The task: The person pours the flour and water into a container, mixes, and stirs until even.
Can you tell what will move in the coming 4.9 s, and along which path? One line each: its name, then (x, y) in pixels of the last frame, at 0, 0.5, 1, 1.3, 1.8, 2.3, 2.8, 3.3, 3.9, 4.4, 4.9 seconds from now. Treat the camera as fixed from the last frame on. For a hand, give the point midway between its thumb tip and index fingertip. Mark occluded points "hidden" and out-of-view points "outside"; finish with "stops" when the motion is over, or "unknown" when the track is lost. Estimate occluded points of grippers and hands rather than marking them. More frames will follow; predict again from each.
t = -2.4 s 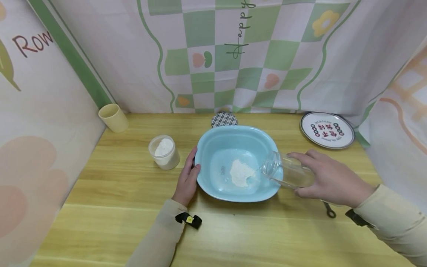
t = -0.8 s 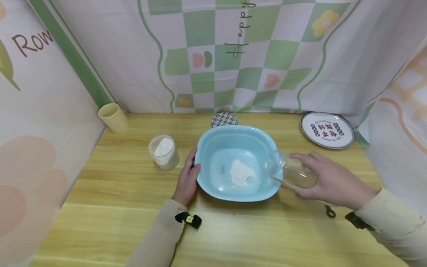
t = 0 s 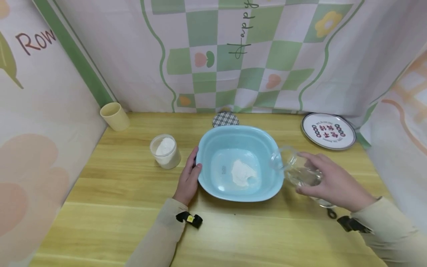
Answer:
clear drinking glass: (296, 168) (303, 164) (313, 155) (318, 149) (322, 141) stops
dark brown spoon: (331, 212) (331, 212) (331, 212) (331, 212) (331, 212) (331, 212) (331, 212) (331, 212) (331, 212) (331, 212) (321, 191)
right hand: (305, 171) (310, 163) (319, 156) (325, 149) (327, 139) (327, 138) (336, 142) (341, 159) (336, 179) (333, 196) (335, 207)

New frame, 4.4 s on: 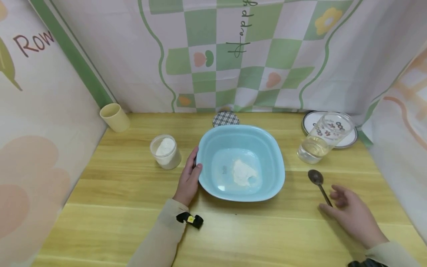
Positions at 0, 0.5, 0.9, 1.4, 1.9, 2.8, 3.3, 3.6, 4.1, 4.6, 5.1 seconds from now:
dark brown spoon: (323, 192) (322, 193) (318, 195) (315, 196) (313, 198) (316, 194) (322, 186) (330, 176) (304, 161) (275, 161) (263, 159)
right hand: (335, 195) (337, 206) (336, 207) (334, 209) (331, 211) (337, 202) (344, 193) (353, 184) (330, 173) (295, 165) (270, 156)

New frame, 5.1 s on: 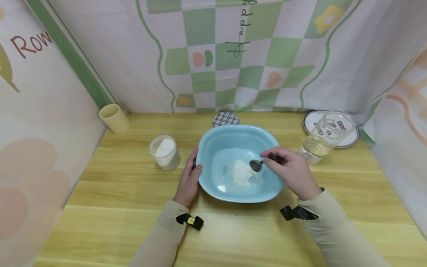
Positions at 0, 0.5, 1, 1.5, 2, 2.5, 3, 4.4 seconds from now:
dark brown spoon: (263, 161) (252, 153) (256, 152) (257, 149) (258, 152) (254, 162) (252, 167) (261, 163)
right hand: (271, 157) (264, 146) (264, 147) (268, 145) (268, 149) (261, 165) (262, 170) (269, 165)

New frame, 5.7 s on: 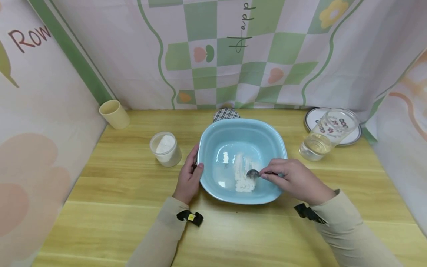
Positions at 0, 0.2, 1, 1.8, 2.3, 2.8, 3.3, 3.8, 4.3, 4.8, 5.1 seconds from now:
dark brown spoon: (262, 174) (264, 169) (248, 171) (243, 181) (258, 156) (258, 158) (261, 161) (257, 171) (244, 160) (256, 155) (264, 161)
right hand: (270, 176) (273, 170) (264, 170) (261, 180) (274, 159) (273, 160) (273, 160) (267, 166) (256, 157) (268, 153) (274, 159)

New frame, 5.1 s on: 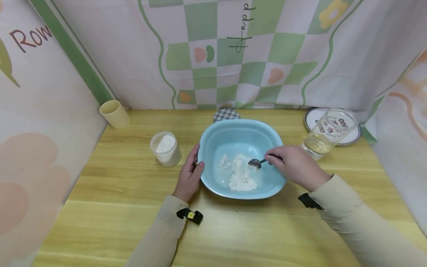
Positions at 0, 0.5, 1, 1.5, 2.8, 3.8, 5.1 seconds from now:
dark brown spoon: (264, 161) (254, 174) (237, 162) (259, 155) (249, 152) (256, 151) hidden
right hand: (273, 158) (265, 169) (250, 159) (269, 154) (261, 148) (263, 151) unknown

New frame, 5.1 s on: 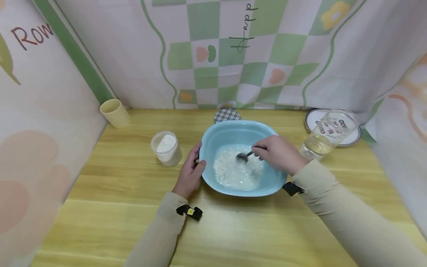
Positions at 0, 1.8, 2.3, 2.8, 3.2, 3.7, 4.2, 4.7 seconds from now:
dark brown spoon: hidden hidden hidden hidden (266, 149) (241, 161) (248, 169) (242, 143)

